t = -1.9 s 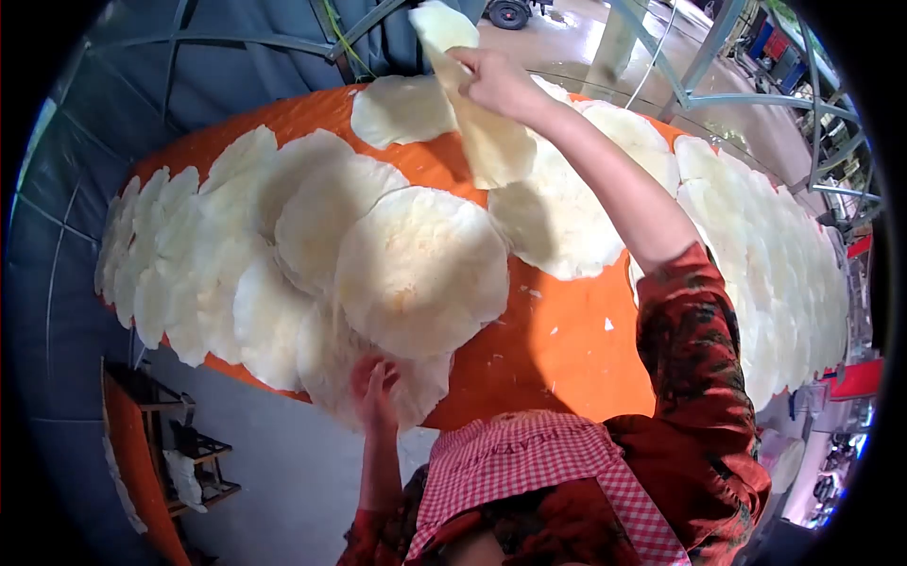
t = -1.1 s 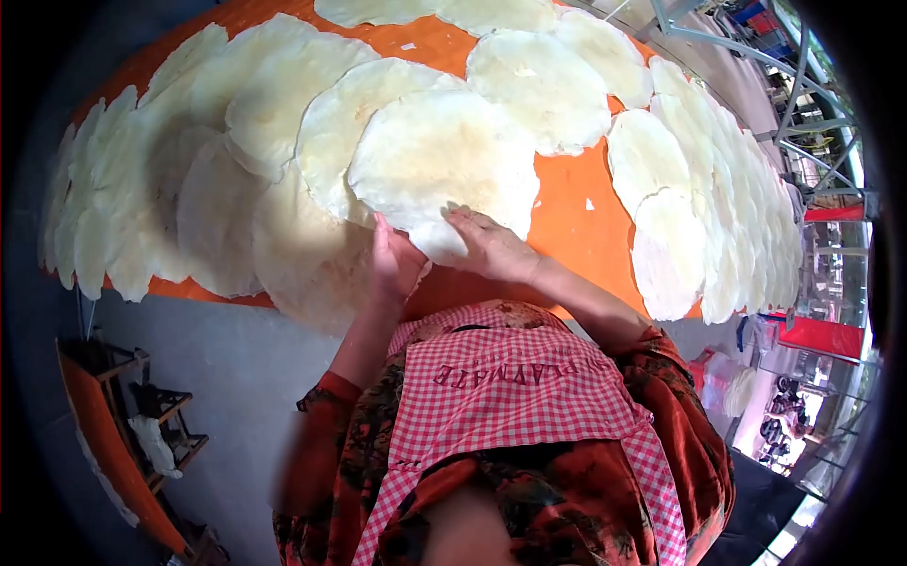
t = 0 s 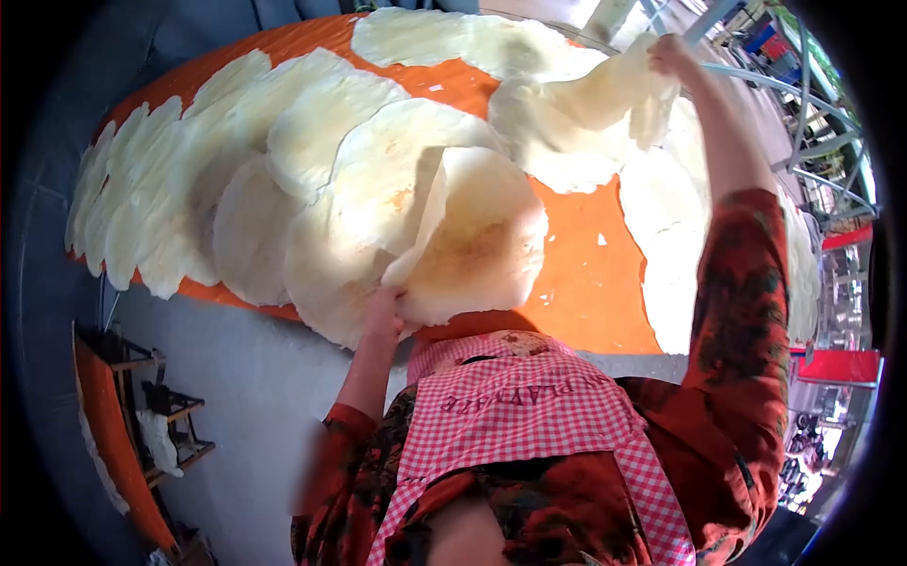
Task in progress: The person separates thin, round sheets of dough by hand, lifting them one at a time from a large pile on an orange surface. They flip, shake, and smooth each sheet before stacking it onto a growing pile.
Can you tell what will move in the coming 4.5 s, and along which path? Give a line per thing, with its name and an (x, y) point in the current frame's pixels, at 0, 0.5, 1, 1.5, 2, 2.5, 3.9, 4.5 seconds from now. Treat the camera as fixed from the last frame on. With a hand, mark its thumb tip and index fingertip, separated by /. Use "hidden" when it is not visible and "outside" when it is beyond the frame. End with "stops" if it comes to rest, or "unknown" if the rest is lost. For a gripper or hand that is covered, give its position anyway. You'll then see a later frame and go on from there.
round pale dough sheet: (595, 106) (559, 195) (462, 226) (464, 241) (471, 235) (574, 306) (509, 320) (509, 320)
round dough sheet with browned spots: (471, 236) (459, 242) (447, 233) (458, 254) (471, 242) (574, 310) (509, 320) (509, 320)
round pale dough sheet: (560, 141) (560, 141) (560, 141) (560, 141) (560, 141) (560, 141) (562, 133) (541, 85)
left hand: (401, 282)/(401, 278) (397, 276)/(408, 275) (412, 285)/(421, 277) (412, 292)/(425, 284) (426, 294)/(438, 283) (500, 343)/(492, 342) (480, 292)/(474, 264) (442, 242)/(460, 225)
right hand: (640, 57)/(645, 58) (540, 168)/(533, 167) (429, 300)/(418, 273) (493, 288)/(472, 272) (505, 292)/(493, 280) (653, 283)/(643, 278) (598, 171)/(603, 174) (576, 157)/(564, 132)

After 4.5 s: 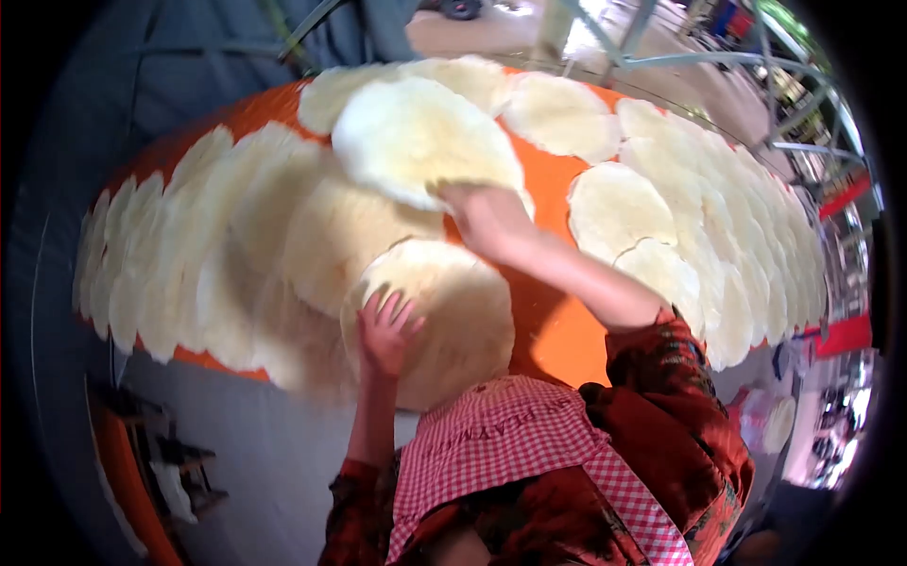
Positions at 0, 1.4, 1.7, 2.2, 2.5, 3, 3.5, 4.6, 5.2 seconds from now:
round pale dough sheet: (425, 141) (463, 184) (509, 103) (436, 273) (436, 186) (470, 212) stops
round pale dough sheet: hidden (440, 273) (444, 281) (437, 278) (439, 194) (472, 220) (471, 223) hidden hidden
round pale dough sheet: (461, 78) (461, 78) (461, 78) (461, 78) (461, 78) (461, 78) (446, 85) (385, 252) (429, 166)
round pale dough sheet: hidden hidden hidden hidden hidden hidden hidden (384, 257) (386, 287)
left hand: (359, 313)/(382, 292) (400, 326)/(402, 323) (398, 332)/(400, 329) (399, 322)/(407, 312) (356, 332)/(359, 325) (339, 357)/(332, 347) (344, 357)/(337, 351) (358, 312)/(379, 295) (358, 341)/(352, 334)
right hand: (464, 212)/(447, 188) (512, 144)/(518, 141) (545, 49)/(547, 60) (443, 317)/(436, 307) (511, 144)/(501, 136) (504, 131)/(506, 133) (476, 87)/(478, 85) (385, 320)/(384, 290) (466, 129)/(469, 123)

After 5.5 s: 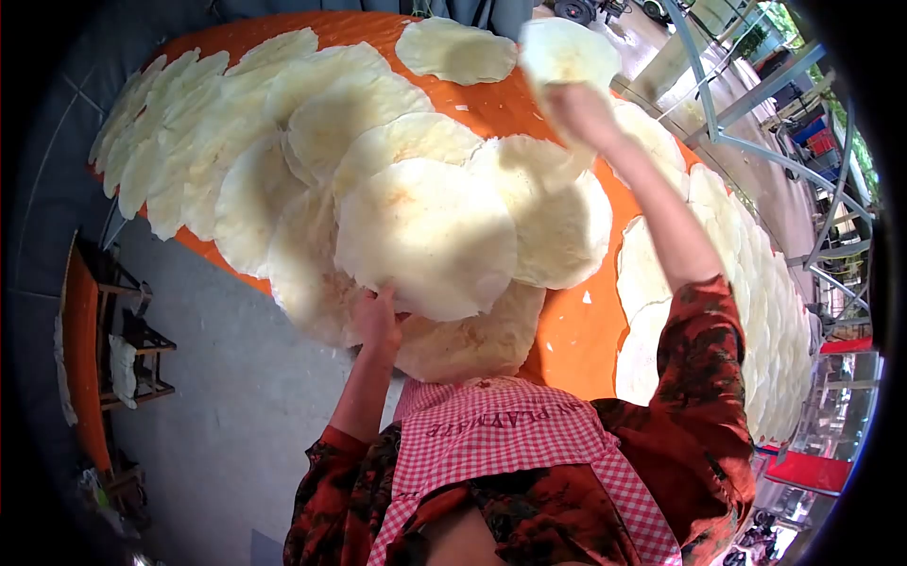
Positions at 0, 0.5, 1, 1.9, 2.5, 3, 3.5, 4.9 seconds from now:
round pale dough sheet: (570, 78) (431, 222) (529, 112) (541, 109) stops
round pale dough sheet: (425, 238) (443, 220) (528, 109) hidden hidden hidden hidden hidden
round pale dough sheet: (455, 51) (455, 51) (455, 51) (444, 3) (413, 227) (413, 226) (444, 199) (473, 80)
left hand: (393, 284)/(390, 273) (383, 263)/(389, 250) (315, 288)/(310, 282) (319, 286)/(314, 284) (343, 278)/(363, 262) (371, 260)/(381, 259) (362, 280)/(361, 273) (373, 306)/(375, 304)
right hand: (554, 106)/(553, 104) (449, 208)/(438, 198) (589, 125)/(594, 120) outside (424, 315)/(414, 286) (382, 267)/(380, 261) (513, 137)/(515, 137) (544, 115)/(545, 113)

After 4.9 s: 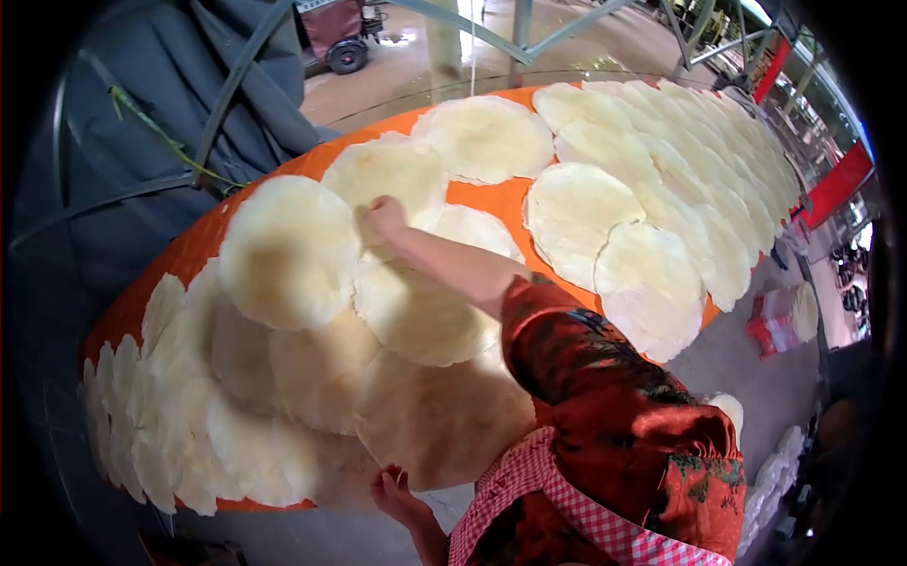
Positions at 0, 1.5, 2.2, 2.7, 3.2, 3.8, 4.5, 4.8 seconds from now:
round pale dough sheet: (291, 252) (334, 274) (334, 274) hidden hidden hidden hidden hidden
round pale dough sheet: (483, 139) (502, 331) (503, 349) (613, 264) (635, 292) (651, 243) (594, 232) (592, 229)
round pale dough sheet: (649, 289) (649, 289) (649, 289) (649, 289) (645, 295) (679, 240) (604, 231) (599, 229)
round pale dough sheet: (581, 219) (581, 219) (581, 219) (581, 219) (581, 219) (591, 223) (602, 229) (597, 227)
left hand: (384, 476)/(384, 473) (490, 407)/(493, 387) (494, 422)/(502, 399) (593, 380)/(587, 370) (638, 337)/(628, 334) (636, 300)/(617, 292) (587, 280)/(569, 278) (593, 275)/(575, 272)
right hand: (371, 211)/(371, 207) (529, 400)/(517, 366) (539, 417)/(525, 398) (704, 273)/(704, 270) (699, 279)/(703, 276) (721, 213)/(713, 195) (654, 213)/(659, 212) (639, 219)/(640, 215)

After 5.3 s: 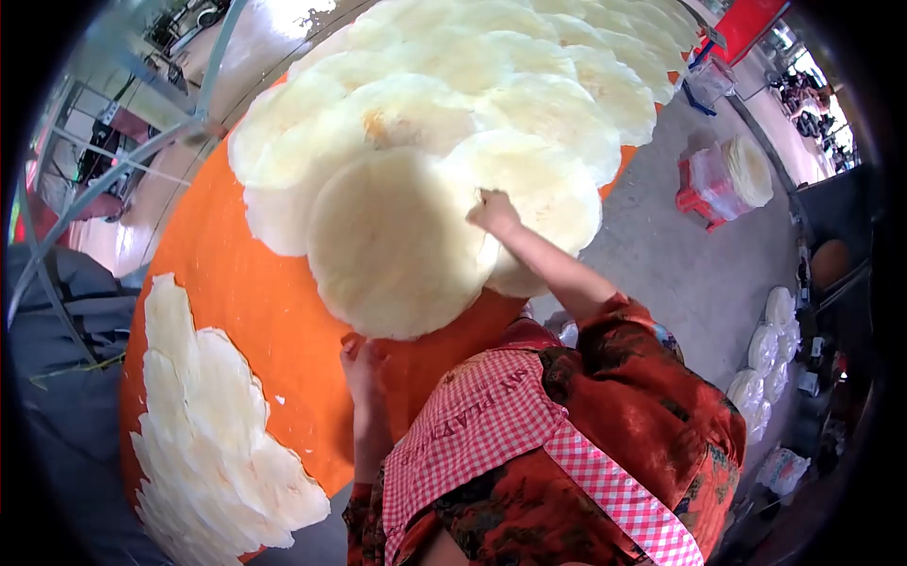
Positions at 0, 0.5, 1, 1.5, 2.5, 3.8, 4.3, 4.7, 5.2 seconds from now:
round pale dough sheet: (402, 243) (457, 212) (516, 202) (550, 130) (537, 147) stops
round pale dough sheet: (402, 248) (465, 211) (521, 201) (564, 123) (558, 121) hidden hidden hidden hidden
round pale dough sheet: (402, 243) (463, 208) (521, 197) (564, 120) (555, 119) hidden hidden hidden hidden
round pale dough sheet: hidden hidden (419, 123) (419, 123) (419, 123) (400, 155) (281, 87) (291, 135) (341, 109)
round pale dough sheet: hidden hidden (328, 179) (328, 179) (328, 179) (328, 179) (310, 159) (299, 146) (348, 115)
left hand: (365, 343)/(355, 340) (447, 304)/(447, 298) (501, 273)/(487, 272) (564, 196)/(551, 192) (511, 201)/(511, 206) (393, 246)/(388, 246) stops
right hand: (474, 211)/(481, 194) (522, 187)/(510, 180) (573, 173)/(569, 154) (604, 99)/(596, 91) (544, 91)/(541, 92) (426, 99)/(430, 91) (253, 37)/(248, 37) (323, 92)/(329, 84) (378, 65)/(380, 58)

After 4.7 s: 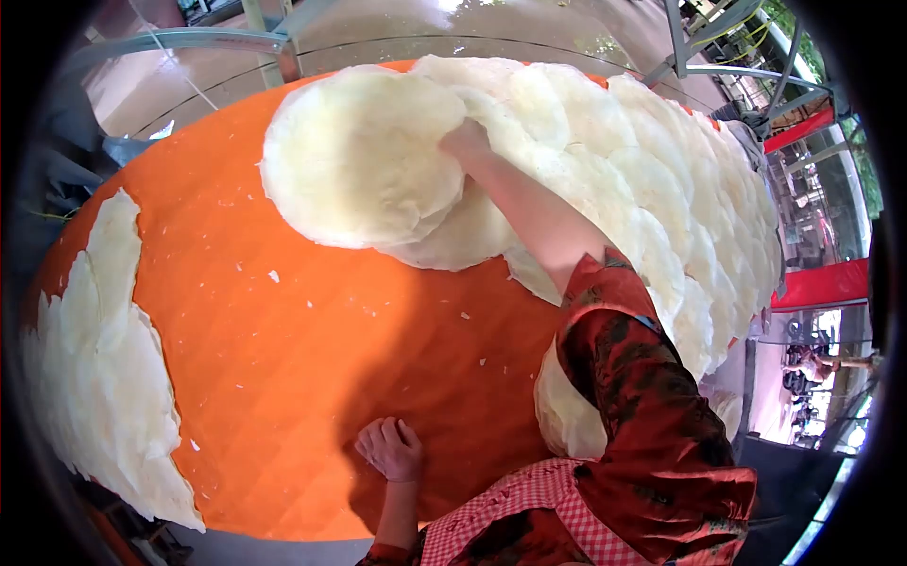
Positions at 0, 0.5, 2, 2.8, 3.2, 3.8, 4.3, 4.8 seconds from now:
round pale dough sheet: (364, 156) (443, 171) (586, 196) (625, 379) (629, 391) (591, 403) (602, 405) (592, 387)
round pale dough sheet: (364, 163) (442, 177) (581, 196) (587, 358) (579, 357) hidden hidden hidden
left hand: (399, 422)/(394, 421) (400, 422)/(395, 421) (406, 426)/(398, 425) (595, 440)/(587, 428) (593, 403)/(579, 385) (665, 554)/(669, 550) (564, 480)/(560, 466) (569, 452)/(559, 434)
right hand: (441, 137)/(454, 129) (526, 162)/(532, 150) (737, 193)/(736, 154) (669, 384)/(670, 374) (651, 446)/(641, 445) (598, 465)/(599, 449) (602, 453)/(598, 443) (630, 352)/(620, 330)

